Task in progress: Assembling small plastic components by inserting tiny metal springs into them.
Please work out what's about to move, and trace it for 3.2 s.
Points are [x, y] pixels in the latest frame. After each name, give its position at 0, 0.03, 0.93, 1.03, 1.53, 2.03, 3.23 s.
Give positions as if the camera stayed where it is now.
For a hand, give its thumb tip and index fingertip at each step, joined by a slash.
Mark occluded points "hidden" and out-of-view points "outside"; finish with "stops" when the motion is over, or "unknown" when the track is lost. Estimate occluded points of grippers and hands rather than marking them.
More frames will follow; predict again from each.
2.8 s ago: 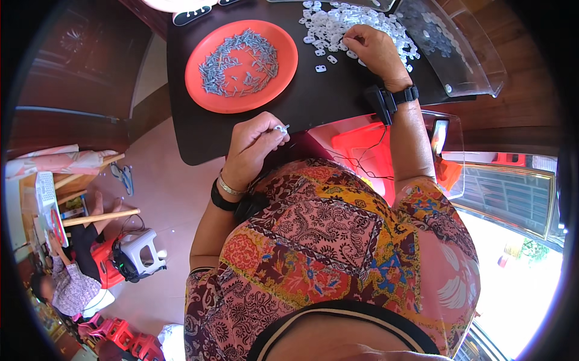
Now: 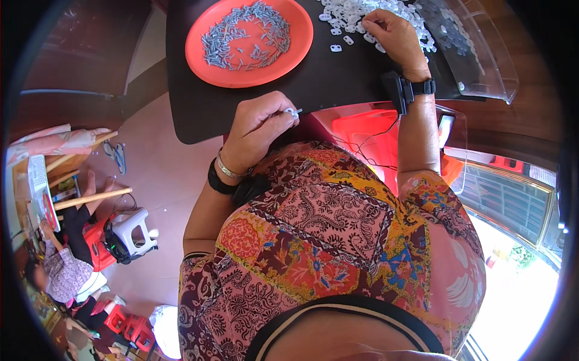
white plastic piece with spring: [292, 113] [291, 114] [295, 123] [293, 122] [294, 121] [287, 121] [274, 114]
left hand: [292, 117]/[291, 120] [291, 118]/[291, 120] [291, 127]/[292, 128] [290, 127]/[291, 128] [290, 125]/[291, 127] [285, 122]/[290, 126] [273, 113]/[276, 118]
right hand: [365, 23]/[366, 20] [365, 23]/[366, 20] [367, 25]/[370, 22] [367, 26]/[369, 24] [367, 25]/[368, 22] [389, 16]/[392, 13] [409, 64]/[412, 60]

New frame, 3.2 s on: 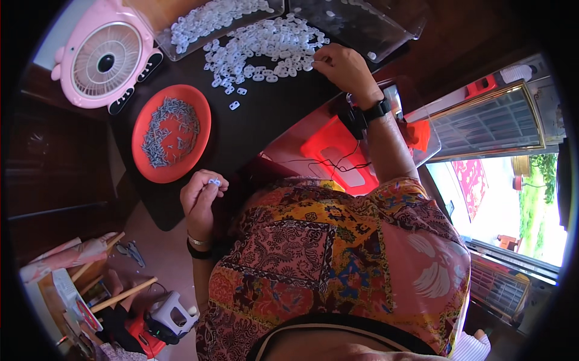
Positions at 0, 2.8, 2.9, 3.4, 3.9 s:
white plastic piece with spring: [214, 182] hidden hidden [215, 165] [212, 168]
white oval plastic cover: hidden [263, 69] [264, 68] [248, 84] [218, 151]
right hand: [316, 64]/[319, 58] [270, 65]/[267, 64] [270, 66]/[267, 63] [248, 86]/[248, 86] [223, 150]/[220, 152]

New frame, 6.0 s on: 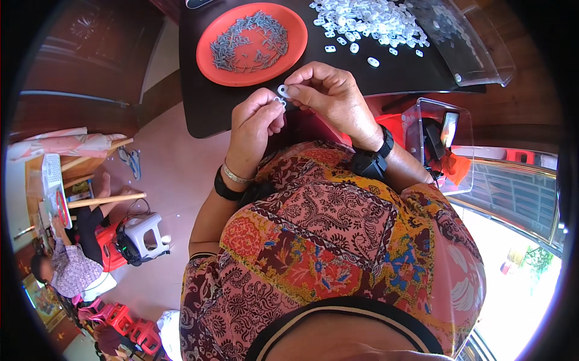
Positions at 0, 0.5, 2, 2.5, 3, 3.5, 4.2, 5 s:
white plastic piece with spring: [280, 102] [280, 101] [282, 101] [283, 112] [280, 109] [283, 108] [282, 106] [289, 112]
white oval plastic cover: [284, 90] [284, 92] [280, 95] [284, 103] [279, 103] [281, 104] [282, 103] [289, 110]

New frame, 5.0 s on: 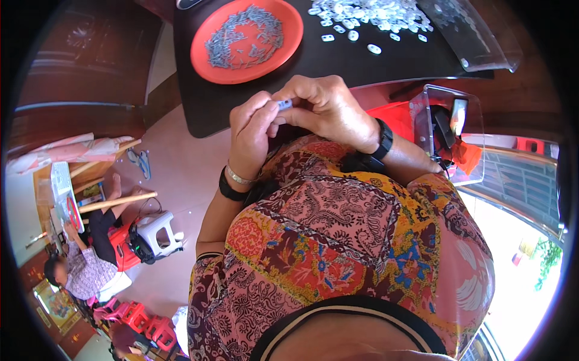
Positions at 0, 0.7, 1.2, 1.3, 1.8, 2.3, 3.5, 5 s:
white two-hole plastic piece: [327, 38] [327, 38] [327, 38] [327, 38] [327, 38] [327, 38] [327, 38] [306, 38]
left hand: [272, 101]/[273, 122] [259, 101]/[264, 121] [199, 63]/[214, 78] [198, 83]/[213, 95] [166, 47]/[184, 56] [175, 29]/[190, 43] [145, 137]/[156, 140] [279, 95]/[282, 108]
right hand: [280, 116]/[276, 102] [285, 109]/[283, 92] unknown

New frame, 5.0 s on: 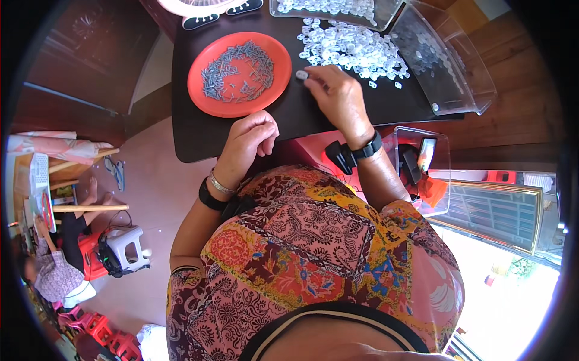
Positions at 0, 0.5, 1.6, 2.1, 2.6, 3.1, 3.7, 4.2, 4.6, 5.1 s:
white two-hole plastic piece: [301, 75] [310, 84] [232, 126] [245, 125] [245, 124] [241, 122] [228, 116] [228, 118] stops
left hand: [272, 124]/[273, 136] [271, 125]/[274, 137] [238, 126]/[243, 134] [253, 124]/[255, 133] [252, 122]/[256, 131] [248, 122]/[252, 129] [235, 116]/[238, 122] [236, 119]/[239, 125] stops
right hand: [309, 82]/[310, 75] [313, 82]/[315, 79] [242, 109]/[240, 102] [243, 81]/[236, 76] [259, 65]/[269, 61] [256, 66]/[258, 74] [249, 51]/[258, 46] [249, 67]/[248, 57] [271, 95]/[267, 81] [270, 97]/[269, 94]

